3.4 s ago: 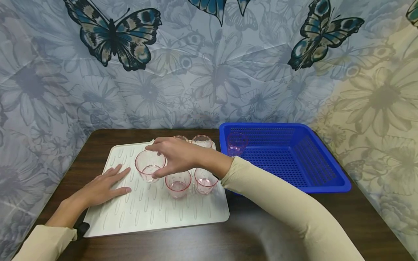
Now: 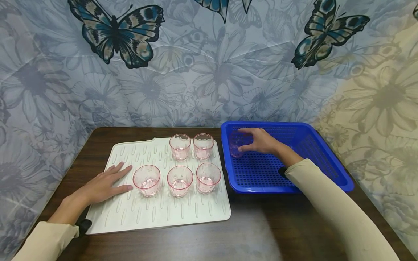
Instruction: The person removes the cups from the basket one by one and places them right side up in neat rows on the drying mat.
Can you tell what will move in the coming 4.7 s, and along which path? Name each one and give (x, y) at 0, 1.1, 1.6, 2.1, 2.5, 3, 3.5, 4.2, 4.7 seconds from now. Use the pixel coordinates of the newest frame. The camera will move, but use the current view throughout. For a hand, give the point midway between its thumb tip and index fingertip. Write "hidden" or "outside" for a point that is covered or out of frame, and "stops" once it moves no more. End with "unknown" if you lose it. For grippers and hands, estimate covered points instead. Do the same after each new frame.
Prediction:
clear pink plastic cup: (239, 144) (236, 123) (209, 118) (177, 124) (162, 130) (153, 139) (149, 145) (150, 149) (151, 149)
right hand: (245, 140) (241, 116) (212, 112) (180, 117) (164, 125) (155, 135) (152, 141) (152, 146) (154, 140)

